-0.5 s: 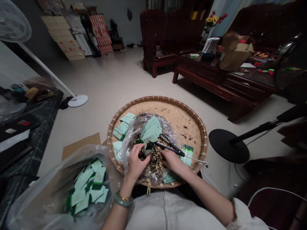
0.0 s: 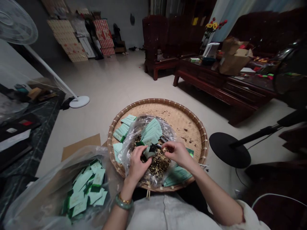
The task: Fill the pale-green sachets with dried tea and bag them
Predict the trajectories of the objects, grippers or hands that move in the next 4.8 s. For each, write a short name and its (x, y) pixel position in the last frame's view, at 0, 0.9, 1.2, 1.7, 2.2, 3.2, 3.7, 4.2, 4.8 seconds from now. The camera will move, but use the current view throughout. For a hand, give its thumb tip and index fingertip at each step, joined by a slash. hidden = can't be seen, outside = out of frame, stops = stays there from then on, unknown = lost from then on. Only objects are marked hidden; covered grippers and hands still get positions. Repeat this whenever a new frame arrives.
pale-green sachet: (148, 152) (147, 154) (149, 152) (152, 155) (151, 154) (154, 161) (150, 160) (147, 161) (147, 161)
left hand: (149, 156)/(148, 147) (149, 156)/(149, 148) (148, 156)/(148, 147) (153, 161)/(152, 152) (149, 154)/(149, 153) (154, 171)/(154, 166) (155, 168)/(153, 165) (155, 167)/(151, 162) (158, 167)/(154, 159)
right hand: (166, 153)/(160, 150) (151, 152)/(148, 152) (158, 147)/(157, 146) (158, 147)/(156, 148) (156, 149)/(160, 152) (160, 159)/(161, 162) (159, 157)/(157, 157) (167, 141)/(166, 144) (159, 151)/(159, 154)

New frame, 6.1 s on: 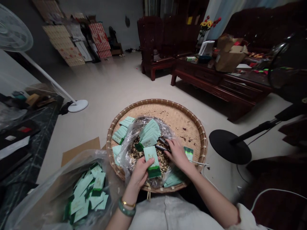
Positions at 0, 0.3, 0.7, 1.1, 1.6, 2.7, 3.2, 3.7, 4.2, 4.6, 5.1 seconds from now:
pale-green sachet: (152, 161) (151, 162) (155, 164) (155, 167) (154, 165) (152, 166) (146, 159) (153, 166) (156, 160) (73, 211) (73, 211)
black handheld heat sealer: (163, 146) (166, 146) (164, 154) (162, 153) (162, 152) (162, 151) (169, 151) hidden hidden hidden (168, 152)
left hand: (156, 159)/(157, 158) (157, 162)/(155, 158) (162, 167)/(158, 163) (161, 168)/(159, 164) (155, 159)/(157, 163) (151, 158)/(152, 167) (143, 154)/(145, 161) (154, 159)/(157, 159) (144, 152)/(149, 151) (143, 153)/(143, 150) (144, 153)/(142, 146)
right hand: (165, 150)/(164, 140) (166, 151)/(166, 142) (166, 162)/(162, 150) (162, 159)/(160, 154) (162, 157)/(160, 153) (162, 158)/(160, 151) (169, 157)/(168, 149) (156, 156)/(158, 160) (159, 150)/(161, 154) (151, 142)/(150, 138) (153, 144)/(151, 141)

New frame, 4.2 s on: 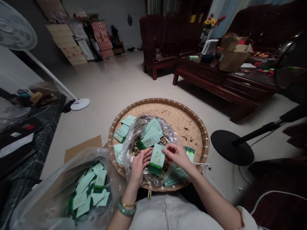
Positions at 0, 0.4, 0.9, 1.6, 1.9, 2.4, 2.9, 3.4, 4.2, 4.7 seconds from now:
pale-green sachet: (157, 159) (74, 206) stops
pale-green sachet: hidden hidden (148, 141) (148, 143) (146, 140) (150, 148) (151, 150) (153, 156) (148, 156) (147, 155)
left hand: (146, 151)/(151, 150) (144, 152)/(144, 148) (145, 152)/(143, 145) (145, 149)/(145, 151) (143, 144)/(142, 146) (147, 152)/(147, 153) (146, 151)/(148, 149) (143, 152)/(145, 148) (147, 160)/(147, 149) (147, 160)/(145, 148)
right hand: (161, 149)/(162, 153) (153, 141)/(151, 137) (155, 143)/(153, 140) (158, 137)/(155, 132) (155, 134)/(151, 128) (158, 141)/(160, 142) (158, 154)/(156, 150) (162, 156)/(155, 156) (166, 160)/(162, 162) (163, 168)/(159, 156)

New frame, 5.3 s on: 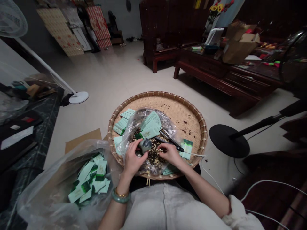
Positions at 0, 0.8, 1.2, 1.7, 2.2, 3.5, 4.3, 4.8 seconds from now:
right hand: (160, 153)/(157, 150) (156, 146)/(152, 145) (152, 141)/(145, 140) (155, 157)/(151, 145) (153, 155)/(149, 151) (149, 141)/(146, 139) (149, 142)/(144, 135) (148, 144)/(146, 145)

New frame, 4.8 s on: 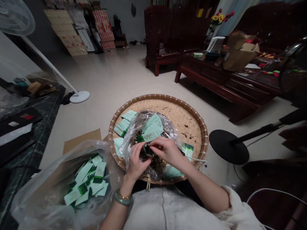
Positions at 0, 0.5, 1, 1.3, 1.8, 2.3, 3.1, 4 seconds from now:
pale-green sachet: (146, 151) (147, 149) (151, 151) (153, 153) (155, 160) (155, 156) (156, 159) (154, 157)
black handheld heat sealer: (178, 150) (178, 150) hidden hidden hidden hidden hidden (167, 143)
left hand: (148, 155)/(146, 143) (149, 154)/(145, 141) (153, 157)/(152, 151) (152, 149)/(152, 150) (161, 161)/(160, 155) (161, 162)/(158, 162) (164, 159)/(162, 154) (161, 155)/(159, 153)
right hand: (151, 147)/(148, 148) (151, 152)/(151, 152) (156, 146)/(160, 149) (156, 148)/(162, 152) (157, 153)/(165, 156) (157, 147)/(156, 140) (157, 144)/(158, 148) (166, 149)/(166, 141)

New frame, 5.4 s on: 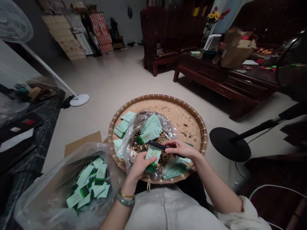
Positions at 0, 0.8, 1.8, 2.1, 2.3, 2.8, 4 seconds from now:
pale-green sachet: (153, 158) (153, 157) (153, 155) (147, 151) (148, 152) (155, 159) (102, 190)
black handheld heat sealer: (162, 146) (163, 144) (164, 143) (172, 145) (169, 147) (180, 152) (180, 152)
left hand: (159, 157)/(158, 158) (159, 156)/(157, 156) (159, 156)/(157, 156) (152, 151)/(151, 151) (153, 152)/(152, 151) (162, 161)/(159, 160) (144, 144)/(145, 138)
right hand: (164, 152)/(160, 148) (164, 150)/(160, 146) (164, 148)/(163, 145) (173, 152)/(171, 144) (170, 150)/(168, 144) (156, 144)/(162, 151) (154, 136)/(151, 137)

